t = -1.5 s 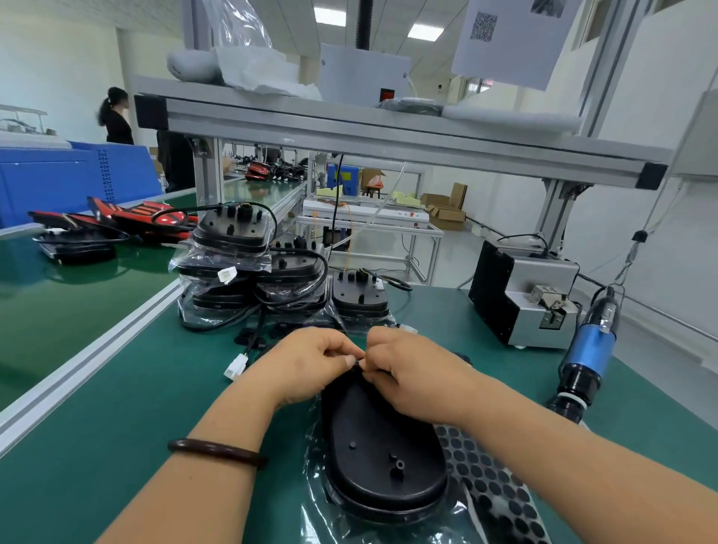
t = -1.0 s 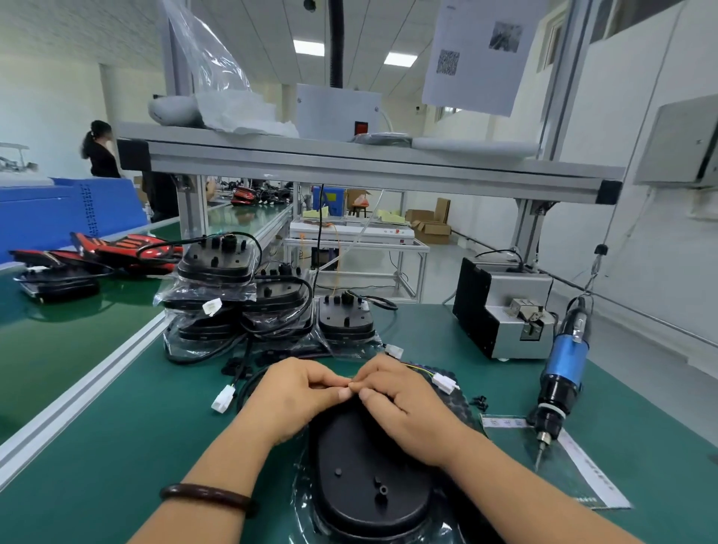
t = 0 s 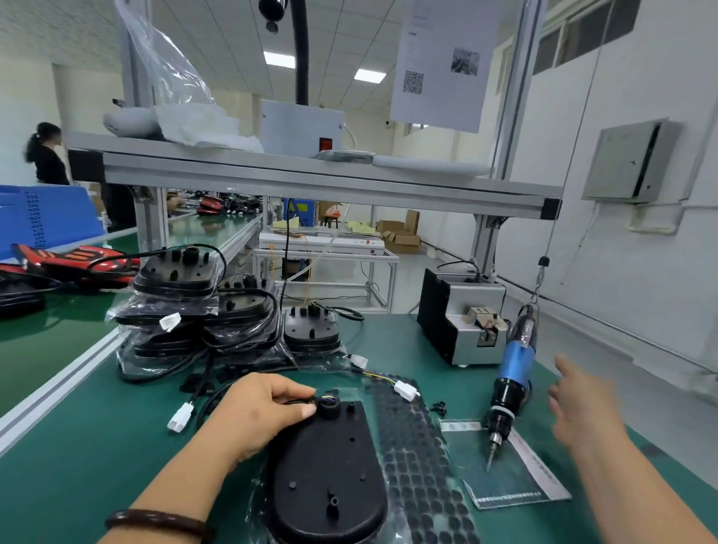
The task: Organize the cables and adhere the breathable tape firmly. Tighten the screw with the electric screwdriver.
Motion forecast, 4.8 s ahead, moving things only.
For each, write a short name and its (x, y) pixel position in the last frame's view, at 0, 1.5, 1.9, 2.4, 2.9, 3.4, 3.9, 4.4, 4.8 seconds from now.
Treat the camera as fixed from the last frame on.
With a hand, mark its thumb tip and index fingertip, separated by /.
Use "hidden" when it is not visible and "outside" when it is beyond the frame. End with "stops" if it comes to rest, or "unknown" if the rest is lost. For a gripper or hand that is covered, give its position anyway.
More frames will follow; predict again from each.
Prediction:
black oval housing with wire harness: (325, 469) (339, 475) (338, 470) (335, 466) (336, 467) (335, 468) (335, 469) (330, 463) (329, 454)
blue and black electric screwdriver: (515, 365) (366, 280) (364, 278) (335, 274) (319, 274) (320, 274) (321, 275) (331, 275) (337, 278)
left hand: (315, 409)/(318, 393) (315, 413)/(318, 395) (316, 411)/(322, 398) (318, 410)/(328, 393) (319, 417)/(322, 399) (321, 420)/(321, 398) (321, 418)/(318, 393) (297, 413)/(318, 395) (303, 401)/(302, 400)
right hand: (551, 358)/(546, 369) (346, 264)/(351, 260) (335, 265)/(347, 264) (300, 272)/(317, 268) (281, 285)/(300, 271) (283, 294)/(295, 267) (285, 299)/(292, 261) (294, 296)/(298, 260) (301, 298)/(305, 261)

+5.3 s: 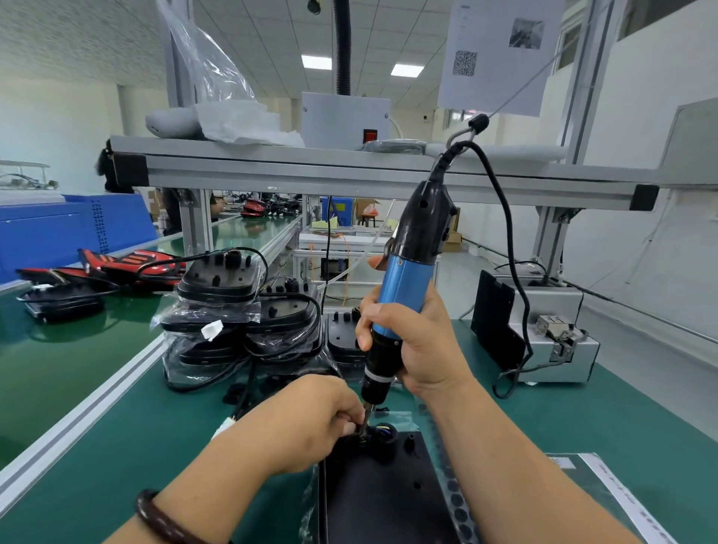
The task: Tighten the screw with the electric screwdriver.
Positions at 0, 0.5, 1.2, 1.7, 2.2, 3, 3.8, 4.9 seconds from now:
black oval housing with wire harness: (384, 494) (386, 500) (384, 502) (383, 506) (382, 512) (382, 503) (371, 505) (387, 507)
blue and black electric screwdriver: (405, 289) (372, 285) (372, 289) (368, 288) (368, 288) (609, 305) (611, 353) (616, 394)
left hand: (357, 419)/(367, 423) (380, 449)/(376, 443) (381, 448)/(386, 440) (365, 459)/(367, 423) (366, 461)/(366, 427) (373, 450)/(372, 432) (375, 445)/(368, 439) (360, 485)/(382, 494)
right hand: (364, 310)/(367, 266) (332, 312)/(337, 268) (335, 325)/(327, 273) (334, 322)/(330, 277) (333, 326)/(327, 279) (563, 307)/(580, 296) (575, 355)/(587, 347) (615, 343)/(605, 358)

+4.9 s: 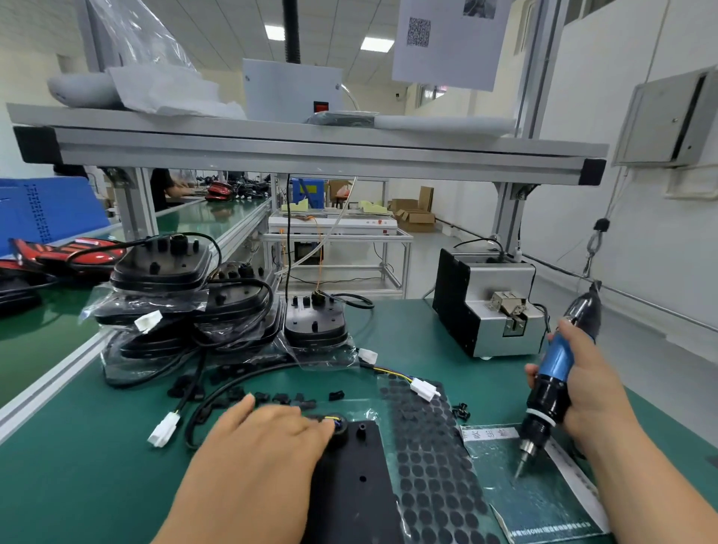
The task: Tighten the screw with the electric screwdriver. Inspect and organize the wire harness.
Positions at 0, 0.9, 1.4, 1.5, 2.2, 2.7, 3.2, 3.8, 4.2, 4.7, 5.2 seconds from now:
blue and black electric screwdriver: (558, 365) (545, 356) stops
sheet of round black tape dots: (432, 466) (432, 466) (432, 466) (432, 466) (414, 442) (411, 458) (414, 462) outside stops
small round black tape dot: hidden hidden hidden hidden hidden hidden hidden hidden (390, 348) (375, 365) (367, 380)
left hand: (294, 475)/(324, 480) (261, 406)/(314, 364) (255, 391)/(281, 379) (280, 371)/(310, 356) (373, 382)/(383, 375) (385, 379)/(390, 362) (392, 380)/(393, 363) (375, 352)/(380, 334) (365, 358)/(374, 330) (343, 376)/(358, 342) (322, 395)/(345, 357)
right hand: (558, 316)/(550, 330) (565, 318)/(538, 338) (419, 378)/(409, 384) (402, 396)/(392, 400) (402, 378)/(391, 371) (400, 368)/(395, 380) (401, 370)/(398, 382) (411, 364)/(407, 381) (414, 351)/(405, 358) (373, 365)/(373, 368) (368, 376)/(374, 395)

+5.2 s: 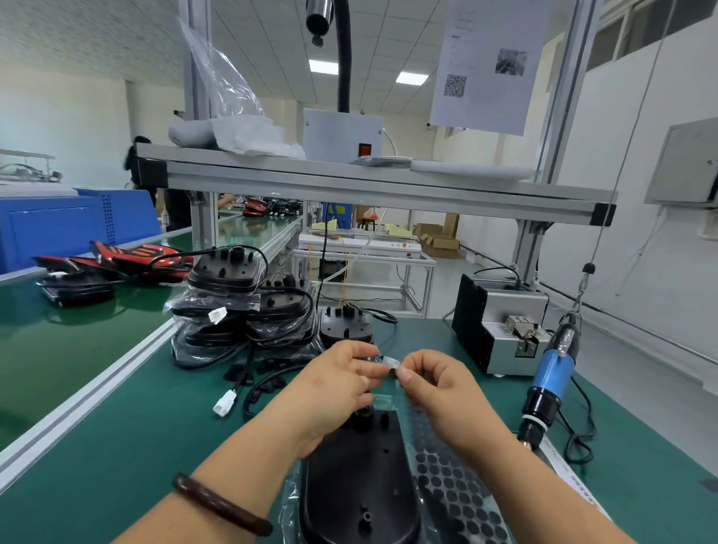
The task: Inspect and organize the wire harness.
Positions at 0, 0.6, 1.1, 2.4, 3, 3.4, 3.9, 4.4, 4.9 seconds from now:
black oval housing with wire harness: (357, 477) (357, 477) (357, 477) (357, 477) (357, 477) (357, 477) (378, 487) (379, 491) (375, 494)
small round black tape dot: (394, 372) (386, 445) (386, 447) (385, 449) (384, 449) (385, 449) hidden hidden hidden
left hand: (357, 382)/(377, 353) (354, 442)/(362, 428) (350, 445)/(356, 440) (346, 443)/(356, 436) (343, 450)/(357, 440) (356, 460)/(370, 445) (344, 468)/(368, 448) (353, 472)/(377, 447) (353, 479)/(378, 447)
right hand: (395, 369)/(400, 383) (385, 441)/(386, 446) (388, 445)/(389, 447) (389, 445)/(388, 449) (388, 447)/(391, 455) (393, 448)/(399, 456) (428, 433)/(427, 434) (413, 451)/(405, 438) (400, 443)/(383, 447)

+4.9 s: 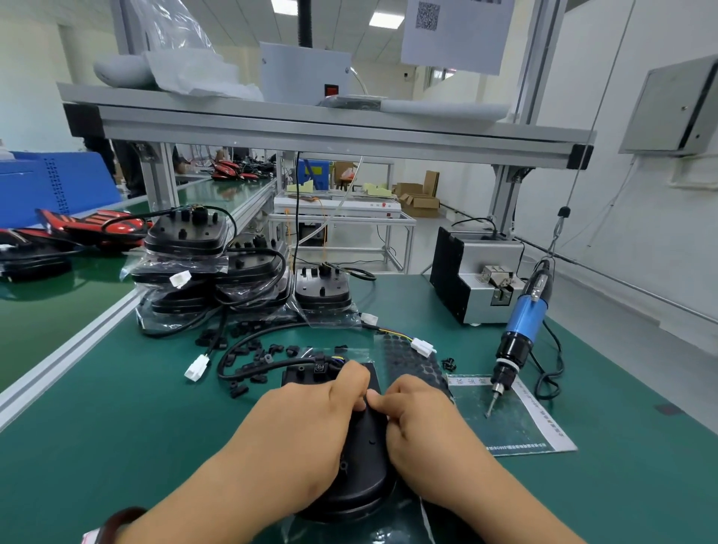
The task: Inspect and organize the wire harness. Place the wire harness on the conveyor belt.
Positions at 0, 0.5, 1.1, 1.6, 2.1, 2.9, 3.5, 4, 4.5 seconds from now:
black oval housing with wire harness: (357, 442) (356, 435) (335, 431) (331, 431) (336, 434) (343, 426) (296, 362) (180, 329) outside
left hand: (329, 431)/(353, 398) (322, 433)/(343, 402) (288, 320)/(293, 298) (234, 292)/(239, 294) (226, 405)/(233, 392) (310, 382)/(289, 436) (279, 337)/(282, 356) (158, 307)/(167, 331) outside
right hand: (376, 393)/(360, 398) (397, 363)/(375, 363) (403, 296)/(405, 308) (472, 504)/(492, 523) (396, 334)/(407, 327) (384, 417)/(349, 404) (331, 335)/(309, 343) (229, 308)/(198, 303) outside

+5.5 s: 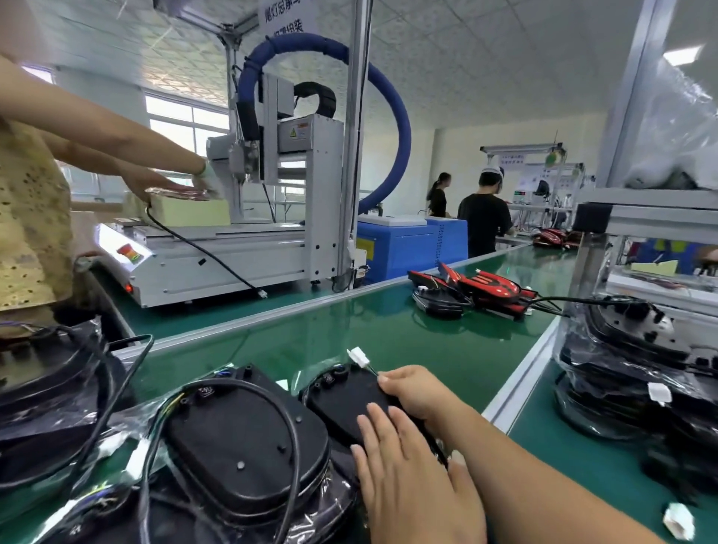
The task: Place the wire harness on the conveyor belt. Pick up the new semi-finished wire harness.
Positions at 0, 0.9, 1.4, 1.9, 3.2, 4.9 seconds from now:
black oval housing with wire harness: (353, 406) (375, 412) hidden hidden hidden hidden
black oval housing with wire harness: (636, 331) (636, 331) (651, 329) (652, 323) outside outside
left hand: (439, 427)/(370, 378) (616, 426)/(564, 359) (621, 311)/(584, 312) (631, 317)/(621, 325) outside outside
right hand: (377, 378)/(369, 392) (640, 348)/(636, 375) (711, 358)/outside (690, 338)/(694, 337) outside outside

